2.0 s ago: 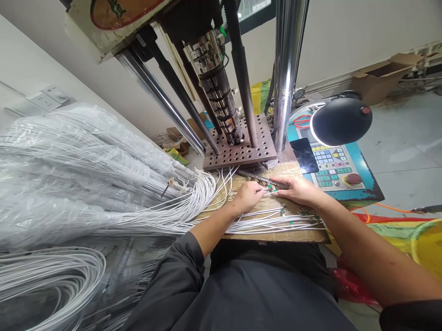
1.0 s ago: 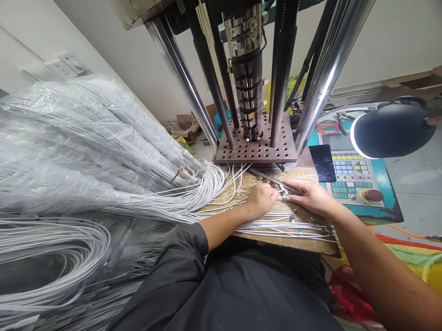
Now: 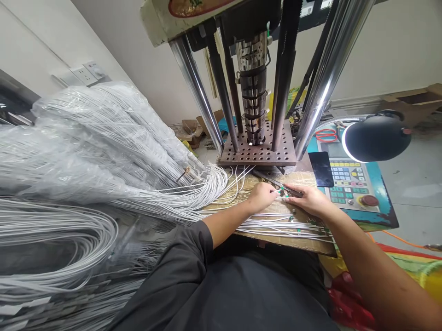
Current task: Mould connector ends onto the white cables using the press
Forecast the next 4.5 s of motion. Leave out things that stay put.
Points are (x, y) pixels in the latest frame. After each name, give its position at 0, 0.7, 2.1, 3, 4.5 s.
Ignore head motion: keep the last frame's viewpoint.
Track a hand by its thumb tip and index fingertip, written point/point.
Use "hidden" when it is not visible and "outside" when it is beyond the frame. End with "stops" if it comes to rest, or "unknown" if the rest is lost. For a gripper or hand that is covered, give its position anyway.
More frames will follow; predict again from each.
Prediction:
bunch of white cables with green connectors: (272, 196) (270, 194) (268, 195) (260, 190) (262, 195)
bunch of white cables with moulded ends: (240, 177) (240, 177) (240, 177) (240, 177) (248, 165)
left hand: (279, 194)/(277, 199) (278, 192)/(276, 194) (270, 190)/(267, 195) (263, 182)/(262, 188) (249, 169)/(246, 166)

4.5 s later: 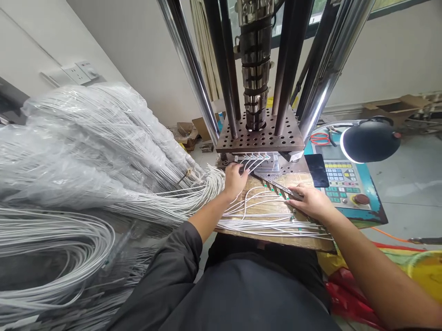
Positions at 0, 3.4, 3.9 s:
metal connector jig bar: (258, 156) (290, 182) (291, 183)
bunch of white cables with moulded ends: (249, 167) (214, 176) (218, 178)
left hand: (249, 170)/(246, 168) (212, 161)/(206, 156) (268, 187)/(268, 183)
right hand: (287, 199)/(287, 190) (303, 184)/(304, 184) (287, 200)/(288, 194)

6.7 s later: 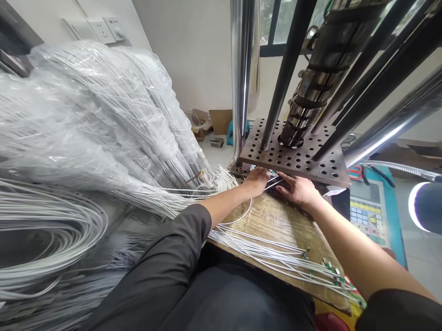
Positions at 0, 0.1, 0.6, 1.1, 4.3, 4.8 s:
metal connector jig bar: (275, 176) (275, 177) (268, 174) (265, 174) (277, 178) (277, 178)
bunch of white cables with green connectors: (266, 185) (265, 186) (259, 187) (255, 189) (260, 188) (260, 188)
right hand: (279, 187)/(280, 175) (277, 186)/(277, 173) (273, 183)/(270, 171) (269, 183)/(267, 171) (305, 300)/(348, 296) (302, 294)/(340, 293)

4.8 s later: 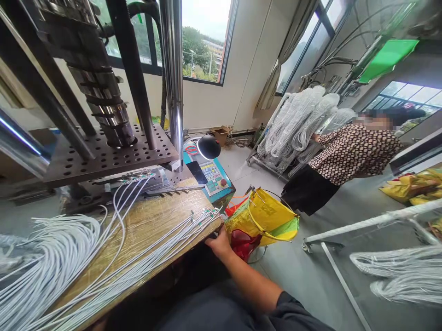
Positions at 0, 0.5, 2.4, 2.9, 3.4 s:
metal connector jig bar: (135, 177) (135, 177) (135, 177) (129, 178) (121, 181)

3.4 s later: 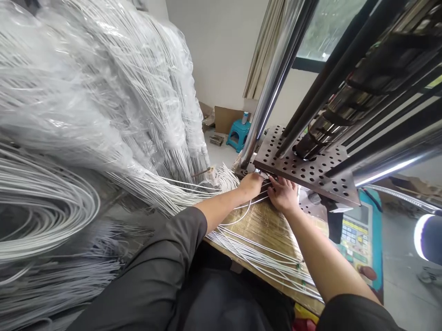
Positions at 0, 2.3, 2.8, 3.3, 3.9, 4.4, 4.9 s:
bunch of white cables with green connectors: (285, 261) (285, 261) (285, 261) (285, 261) (303, 277) (309, 271) (300, 249)
left hand: (259, 183)/(261, 186) (213, 242)/(202, 224) (213, 242)/(201, 223) unknown

